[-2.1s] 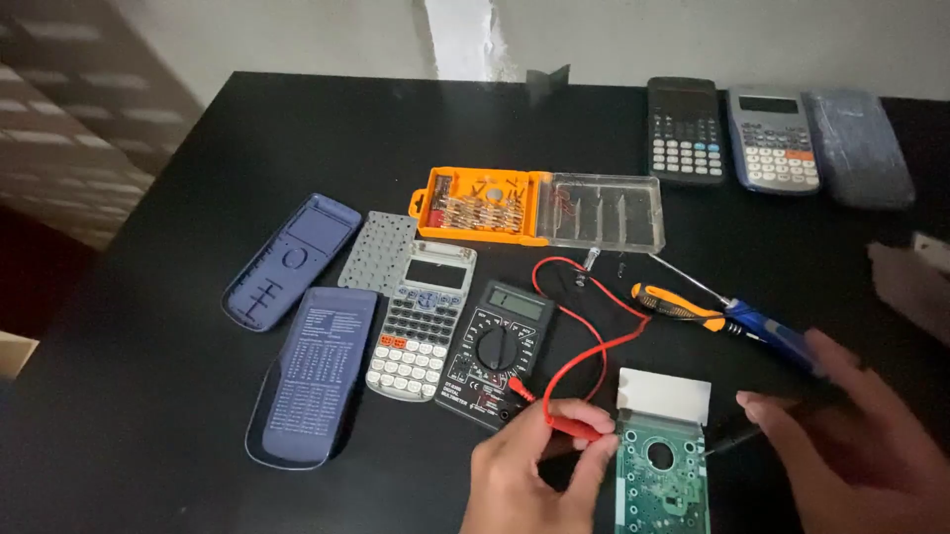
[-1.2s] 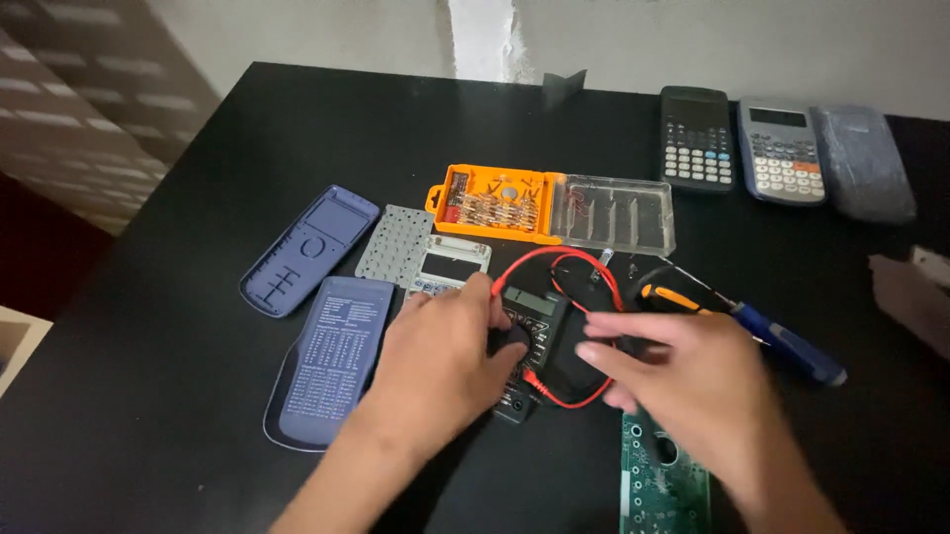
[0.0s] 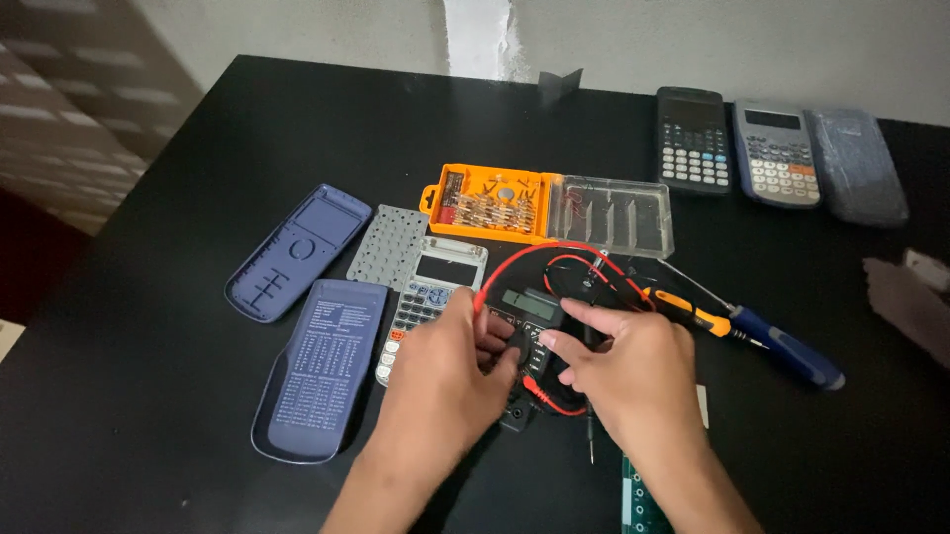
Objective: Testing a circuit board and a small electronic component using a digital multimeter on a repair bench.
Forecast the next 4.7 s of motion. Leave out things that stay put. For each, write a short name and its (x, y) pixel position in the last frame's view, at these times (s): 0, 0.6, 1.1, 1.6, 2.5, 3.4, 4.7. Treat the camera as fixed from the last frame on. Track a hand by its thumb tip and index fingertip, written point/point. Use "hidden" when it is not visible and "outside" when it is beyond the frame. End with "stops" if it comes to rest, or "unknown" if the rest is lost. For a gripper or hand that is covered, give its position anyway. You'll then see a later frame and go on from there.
red multimeter probe: (478, 304) (488, 303) (483, 304) (442, 311) (584, 437) (574, 424) (581, 428)
black multimeter probe: (589, 415) (588, 415) (588, 416) (693, 377) (811, 424) (782, 417) (746, 421)
left hand: (510, 359)/(495, 338) (501, 354)/(488, 340) (502, 355)/(492, 338) (476, 331)/(470, 348) (609, 441)/(611, 429) (605, 427)/(592, 421) (624, 426)/(599, 426)
right hand: (547, 335)/(560, 302) (545, 335)/(560, 301) (545, 334)/(562, 301) (658, 348)/(642, 314) (827, 410)/(845, 328) (795, 411)/(824, 339) (735, 406)/(767, 365)

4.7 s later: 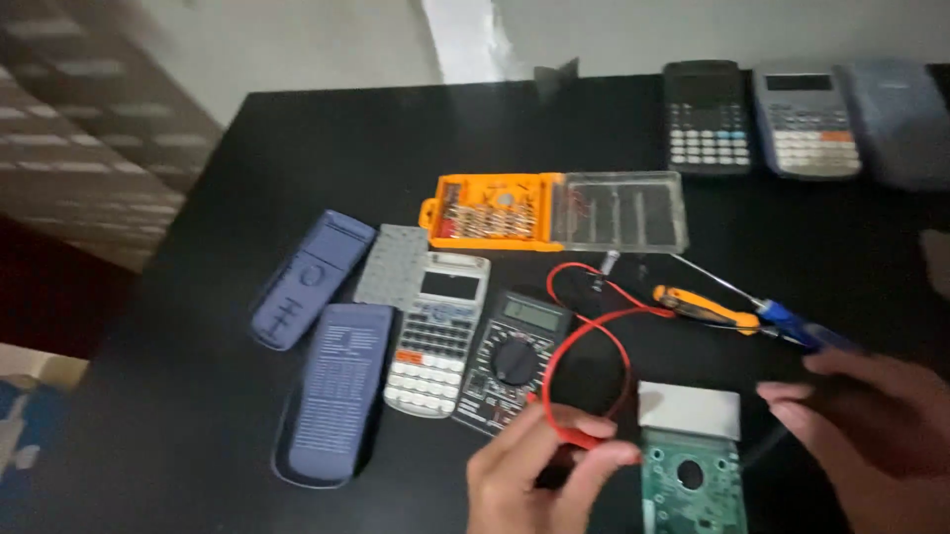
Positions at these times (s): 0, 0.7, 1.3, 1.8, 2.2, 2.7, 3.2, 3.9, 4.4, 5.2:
red multimeter probe: (591, 444) (594, 447) (594, 445) (596, 444) (598, 442) (504, 410) (451, 361) (521, 339) (523, 342) (517, 354)
black multimeter probe: (787, 424) (787, 427) (789, 422) (794, 425) (796, 412) (871, 431) (899, 477) (596, 363) stops
left hand: (637, 440)/(611, 440) (631, 446)/(614, 442) (630, 440)/(615, 444) (634, 436)/(616, 444) (631, 430)/(620, 444) (516, 419)/(545, 405) (483, 395)/(467, 361) (505, 363)/(501, 365) (503, 360)/(495, 356) (493, 349)/(487, 358)
right hand: (773, 408)/(807, 361) (776, 410)/(800, 363) (772, 407)/(803, 356) (780, 408)/(810, 354) (780, 391)/(808, 347) (895, 375)/(891, 318) (889, 444)/(862, 388) (551, 354)/(573, 310) stops

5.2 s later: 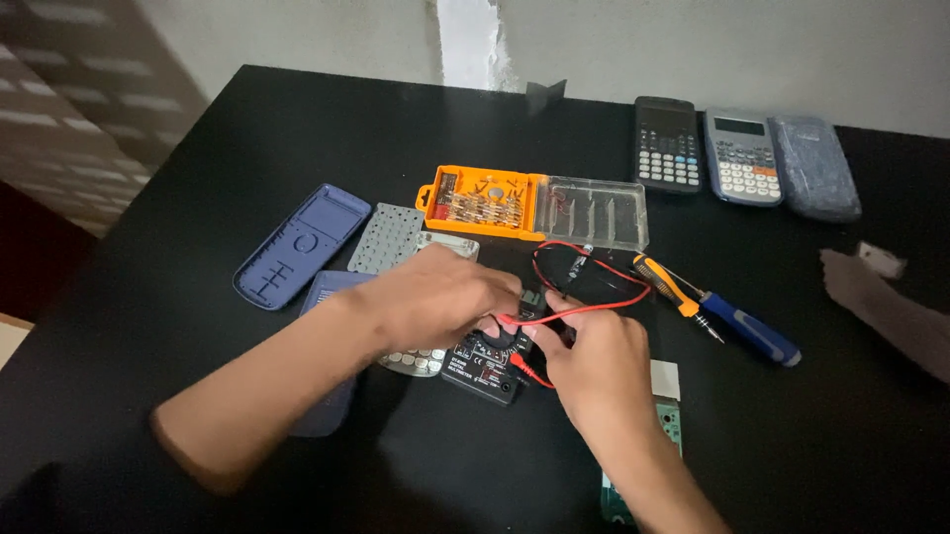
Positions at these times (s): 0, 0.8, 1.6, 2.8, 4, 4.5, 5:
red multimeter probe: (505, 320) (545, 402) (560, 405) (565, 407) (566, 409) (566, 409) (557, 414)
black multimeter probe: (568, 337) (787, 391) (746, 402) (732, 400) (728, 407) (727, 413) (786, 410)
left hand: (483, 316)/(478, 322) (536, 396)/(524, 391) (568, 407)/(557, 402) (573, 412)/(561, 404) (584, 404)/(576, 400) (584, 402)/(579, 405) (555, 401)/(541, 376)
right hand: (530, 326)/(550, 297) (761, 397)/(769, 319) (762, 388)/(800, 337) (739, 383)/(767, 339) (728, 390)/(749, 341) (729, 392)/(753, 341) (799, 381)/(821, 334)

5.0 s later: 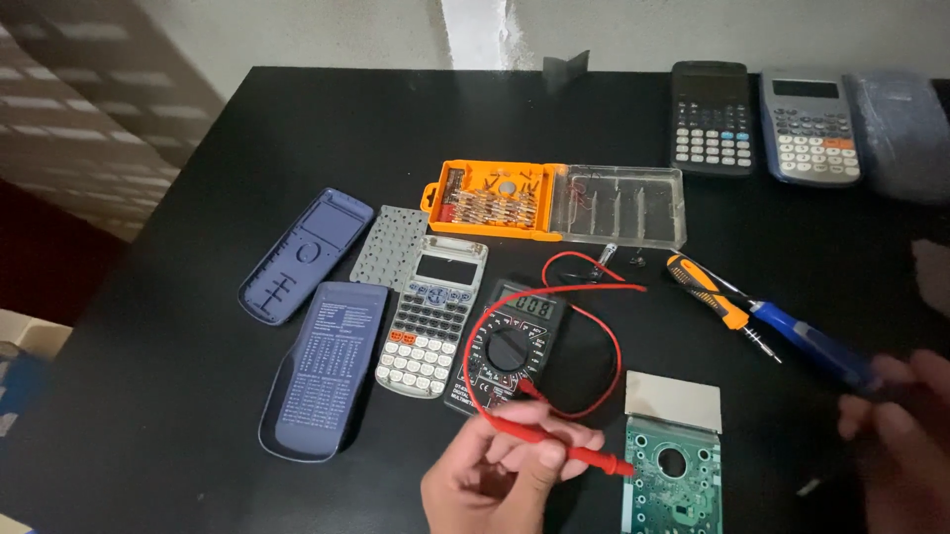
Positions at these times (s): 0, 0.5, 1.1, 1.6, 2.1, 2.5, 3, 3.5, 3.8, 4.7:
black multimeter probe: (861, 438) (849, 441) (845, 441) (809, 438) (796, 442) (792, 441) stops
left hand: (564, 436)/(551, 404) (555, 434)/(537, 392) (557, 430)/(544, 397) (592, 447)/(580, 424) (586, 441)/(584, 423) (593, 444)/(592, 428) stops
right hand: (879, 404)/(910, 345) (869, 401)/(906, 345) (871, 400)/(910, 349) (818, 407)/(887, 358) (781, 411)/(821, 361) (784, 408)/(827, 364) (784, 431)/(813, 366) (787, 423)/(812, 359) stops

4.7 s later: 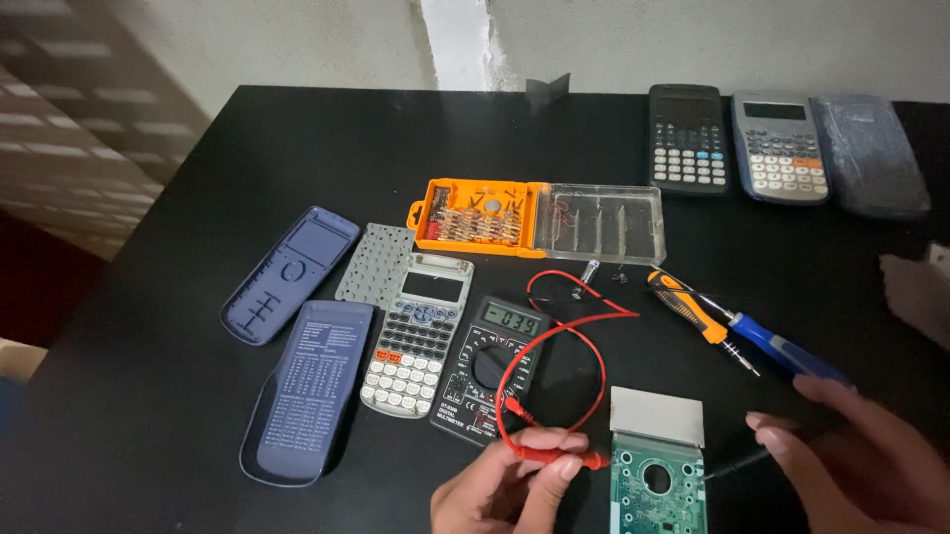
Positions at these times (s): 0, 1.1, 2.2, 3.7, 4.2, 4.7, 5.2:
red multimeter probe: (561, 458) (564, 458) (559, 477) (541, 474) (562, 468) (619, 461) (591, 431)
black multimeter probe: (769, 449) (770, 448) (838, 468) (865, 516) (838, 487) (868, 477) (835, 459)
left hand: (582, 455)/(575, 440) (577, 451)/(573, 442) (560, 467)/(551, 426) (531, 453)/(530, 407) (575, 464)/(573, 450) (627, 488)/(640, 460) (615, 441)/(616, 419)
right hand: (763, 430)/(791, 374) (758, 447)/(790, 364) (854, 425)/(920, 350) (919, 394)/(877, 386) (879, 414)/(821, 371) (903, 404)/(844, 453) (860, 413)/(815, 419)

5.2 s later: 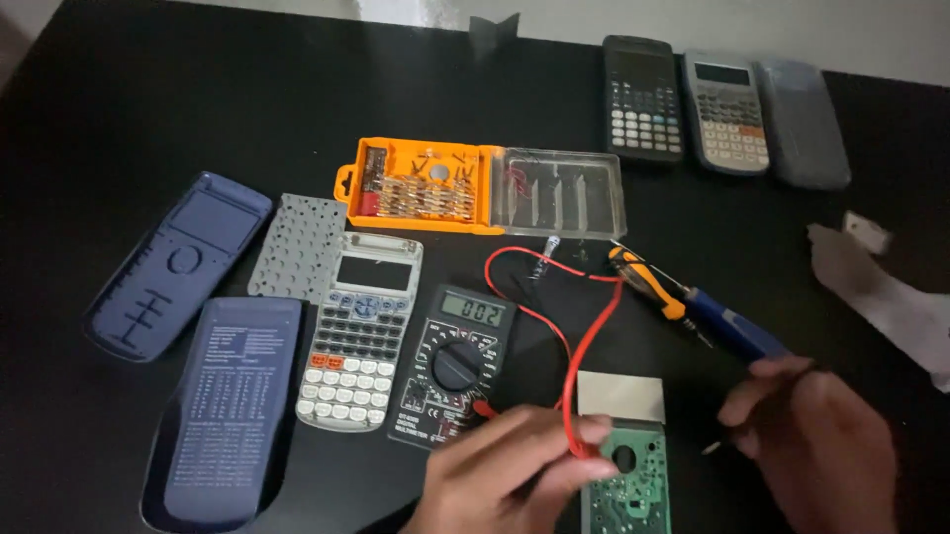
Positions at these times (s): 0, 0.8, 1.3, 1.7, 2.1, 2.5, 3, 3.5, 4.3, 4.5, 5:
black multimeter probe: (764, 415) (729, 420) stops
left hand: (606, 458)/(605, 433) (599, 460)/(596, 432) (594, 458)/(595, 430) (592, 457)/(598, 433) (591, 461)/(600, 438) (589, 464)/(602, 443) (589, 464)/(600, 452) (594, 464)/(602, 438) (598, 466)/(602, 434) (593, 465)/(597, 439) (596, 469)/(605, 435)
right hand: (788, 374)/(747, 380) (745, 401)/(710, 411) (744, 403)/(709, 415) (736, 402)/(707, 417) (739, 408)/(709, 413) (741, 406)/(713, 410) (737, 409)/(708, 414) (735, 415)/(711, 414) (736, 413)/(711, 412) stops

